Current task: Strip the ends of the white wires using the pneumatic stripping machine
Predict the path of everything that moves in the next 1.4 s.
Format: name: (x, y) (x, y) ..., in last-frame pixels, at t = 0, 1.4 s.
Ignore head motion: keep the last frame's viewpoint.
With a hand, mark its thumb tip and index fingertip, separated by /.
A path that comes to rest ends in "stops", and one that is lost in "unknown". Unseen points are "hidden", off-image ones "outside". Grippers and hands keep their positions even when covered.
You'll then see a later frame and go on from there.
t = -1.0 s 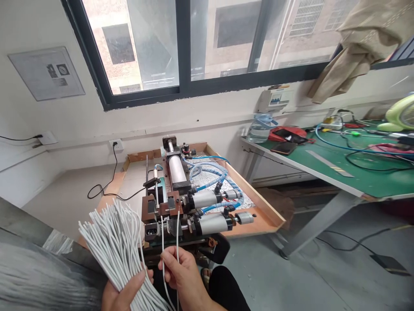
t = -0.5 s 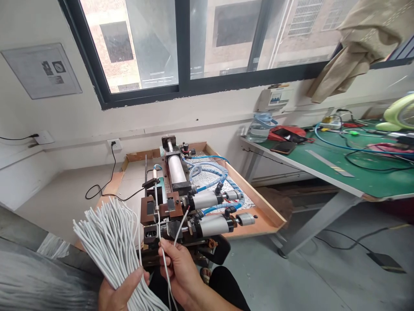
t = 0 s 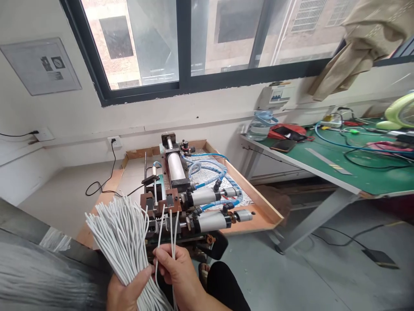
right hand: (155, 250)/(155, 260) (160, 245)/(160, 252)

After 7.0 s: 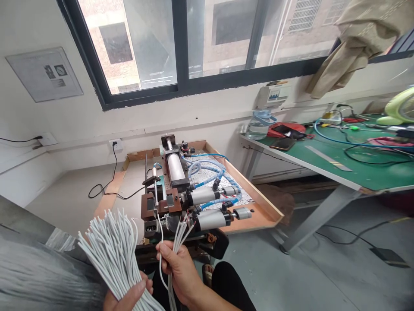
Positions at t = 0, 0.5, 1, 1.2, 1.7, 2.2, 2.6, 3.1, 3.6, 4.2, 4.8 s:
bundle of white wires: hidden hidden hidden (131, 253) (128, 250) (128, 249) (123, 246) (123, 243) (125, 249) (128, 252) (120, 255)
white wire: hidden hidden hidden (153, 239) (164, 236) (163, 242) (179, 233) (175, 229) (183, 239) (178, 239) (185, 248)
white wire: hidden hidden hidden hidden hidden (154, 241) (163, 235) (161, 230) (185, 239) hidden hidden
white wire: hidden hidden hidden hidden hidden hidden hidden (150, 235) (162, 239) (169, 235) (173, 244)
white wire: hidden hidden hidden hidden hidden hidden hidden hidden hidden (155, 235) (163, 248)
right hand: (161, 242)/(157, 249) (162, 235)/(158, 239) (178, 287)/(176, 277) (167, 261)/(160, 261) (166, 240)/(162, 249) (153, 257)/(151, 264) (163, 236)/(163, 247) (158, 235)/(154, 243) (163, 245)/(161, 253) (154, 245)/(154, 255) (161, 256)/(163, 267)

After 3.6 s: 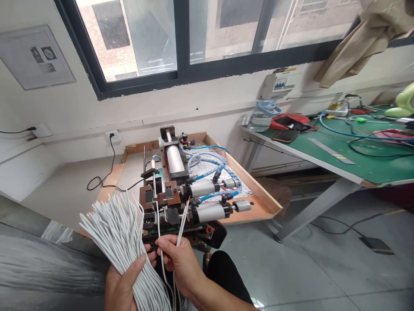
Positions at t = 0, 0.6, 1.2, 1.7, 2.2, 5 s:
bundle of white wires: (122, 242) (124, 244) (117, 248) (116, 249) (117, 251) hidden
white wire: (180, 232) (174, 232) (181, 241) (177, 237) hidden hidden
white wire: (159, 232) (165, 228) (170, 236) (169, 231) hidden hidden
white wire: hidden (151, 228) (160, 241) (156, 237) hidden hidden
left hand: (145, 254)/(145, 245) (147, 254)/(142, 242) (141, 258)/(139, 256) (142, 261)/(139, 256) (142, 263)/(140, 262) unknown
right hand: (159, 238)/(158, 245) (151, 238)/(150, 248) (158, 249)/(160, 259) (155, 242)/(158, 249) (172, 286)/(171, 280) (161, 229)/(161, 236)

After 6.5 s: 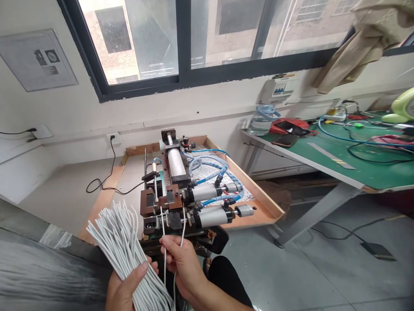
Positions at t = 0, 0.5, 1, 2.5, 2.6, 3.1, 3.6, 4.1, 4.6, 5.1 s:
white wire: (183, 233) (175, 227) (185, 238) hidden hidden hidden hidden hidden hidden hidden
white wire: (164, 235) (158, 226) (183, 234) hidden hidden hidden hidden hidden hidden hidden
small bunch of stripped white wires: hidden hidden hidden (183, 243) (184, 242) (173, 234) (189, 243) (184, 238) (172, 236) (177, 235)
left hand: (147, 263)/(144, 258) (147, 259)/(143, 257) (150, 259)/(148, 254) (148, 261)/(144, 258) (147, 260)/(142, 258) (150, 261)/(146, 256) (143, 260)/(140, 254) (140, 258)/(138, 249) (149, 259)/(144, 245) (143, 260)/(138, 259)
right hand: (163, 236)/(162, 246) (157, 232)/(154, 239) (163, 242)/(162, 251) (162, 247)/(163, 255) (162, 245)/(163, 254) (153, 246)/(153, 253) (164, 251)/(164, 261) (162, 248)/(165, 257) (152, 244)/(152, 253) (158, 242)/(160, 245)

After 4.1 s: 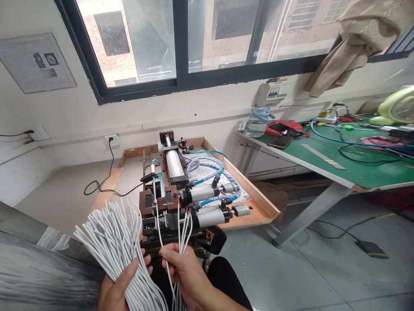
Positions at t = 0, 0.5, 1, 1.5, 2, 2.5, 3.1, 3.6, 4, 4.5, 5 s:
bundle of white wires: (116, 248) (127, 249) (116, 251) (116, 248) (113, 251) (117, 248) (109, 233) (110, 235) (113, 244) (110, 255) (107, 249)
small bunch of stripped white wires: (183, 238) (171, 236) (175, 235) (177, 231) (183, 242) (182, 262) (184, 230) (180, 226) (181, 257) hidden hidden
white wire: hidden hidden hidden hidden hidden hidden hidden hidden (142, 230) (151, 241) (163, 237)
left hand: (139, 258)/(137, 250) (148, 259)/(143, 246) (142, 261)/(137, 260) (143, 259)/(137, 255) (140, 261)/(136, 256) (137, 254)/(136, 252) (132, 238)/(129, 236) (136, 242)/(132, 241) (140, 255)/(135, 253) (143, 267)/(138, 262) (137, 259)/(133, 257)
right hand: (161, 248)/(164, 257) (152, 244)/(151, 253) (157, 242)/(159, 246) (160, 238)/(165, 242) (162, 251)/(158, 255) (161, 287)/(157, 296) (166, 235)/(161, 242) (161, 231)/(158, 240) (180, 281)/(178, 274) (148, 251)/(145, 265) (163, 248)/(158, 260)

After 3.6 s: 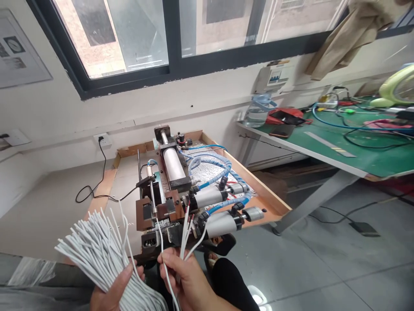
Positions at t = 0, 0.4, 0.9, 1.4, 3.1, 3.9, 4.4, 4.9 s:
bundle of white wires: (102, 259) (105, 274) (102, 290) (98, 279) (109, 287) (103, 282) (99, 279) (100, 284)
small bunch of stripped white wires: (185, 242) (187, 269) hidden hidden hidden hidden hidden hidden
white wire: hidden (140, 249) (151, 267) (165, 259) (167, 286) (191, 254) (185, 241) (183, 242)
white wire: hidden hidden hidden hidden hidden (166, 256) (160, 245) (160, 246)
left hand: (133, 265)/(130, 260) (139, 284)/(134, 279) (143, 301)/(137, 290) (136, 288)/(132, 282) (146, 287)/(139, 276) unknown
right hand: (163, 252)/(160, 261) (188, 299)/(186, 290) (148, 284)/(145, 299) (167, 276)/(162, 288) (162, 306)/outside (168, 269)/(166, 288) (160, 256)/(163, 266) (160, 254)/(157, 261)

